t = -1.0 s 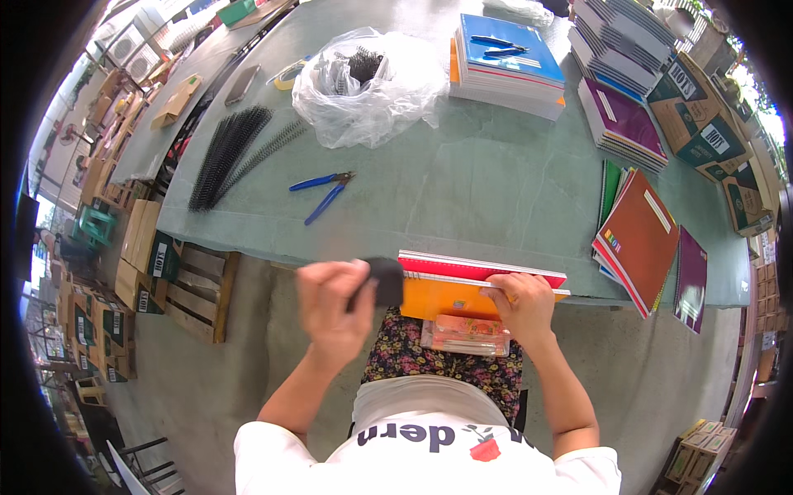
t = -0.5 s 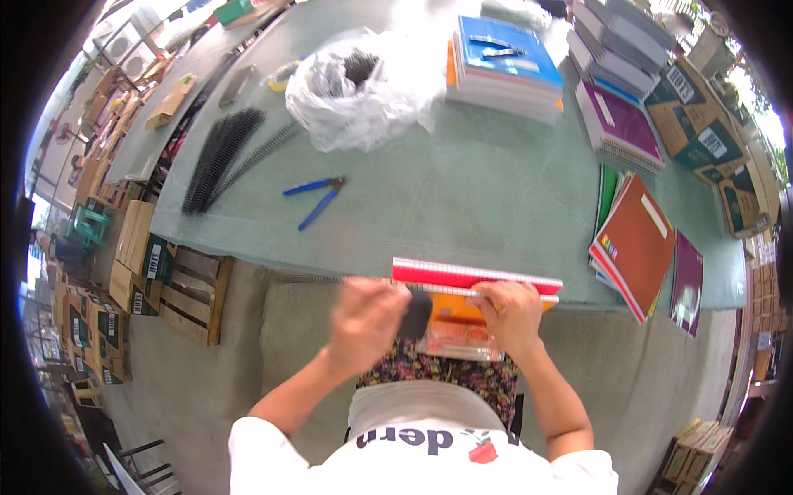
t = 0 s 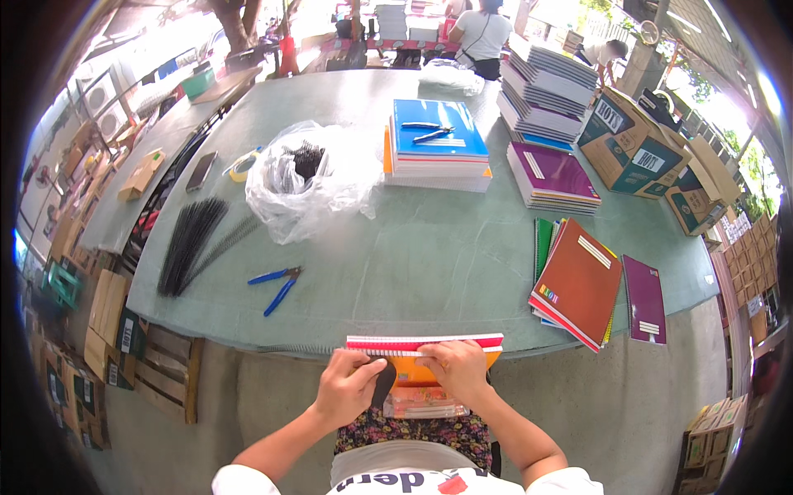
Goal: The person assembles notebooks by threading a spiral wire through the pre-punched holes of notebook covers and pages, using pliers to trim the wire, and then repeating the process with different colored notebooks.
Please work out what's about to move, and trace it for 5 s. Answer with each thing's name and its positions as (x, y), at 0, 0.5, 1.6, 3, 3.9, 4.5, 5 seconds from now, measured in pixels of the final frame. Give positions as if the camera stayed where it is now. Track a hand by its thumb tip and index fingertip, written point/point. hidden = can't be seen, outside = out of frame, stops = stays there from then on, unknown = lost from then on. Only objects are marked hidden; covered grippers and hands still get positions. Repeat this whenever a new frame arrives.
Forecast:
black rubber pad: (383, 382) (401, 380) (436, 393) (404, 291) stops
black spiral wire: (353, 353) (365, 343) (389, 344) (408, 351) (420, 349) (414, 339) (425, 342)
left hand: (365, 367)/(372, 358) (387, 363)/(395, 351) (435, 367)/(447, 360) (482, 370)/(489, 359) (408, 310)/(404, 287) (294, 301)/(268, 286) (357, 345)/(369, 321)
right hand: (416, 363)/(422, 354) (429, 359)/(427, 351) (474, 357)/(469, 353) (476, 370)/(473, 370) (491, 362)/(487, 356) (494, 349)/(490, 342) (493, 346)/(491, 343)

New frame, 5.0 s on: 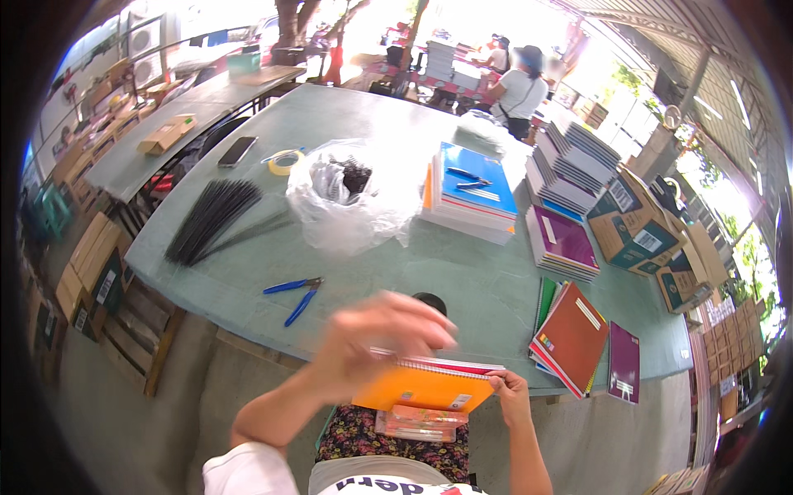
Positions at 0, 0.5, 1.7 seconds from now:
left hand: (412, 352)/(421, 333) outside unknown

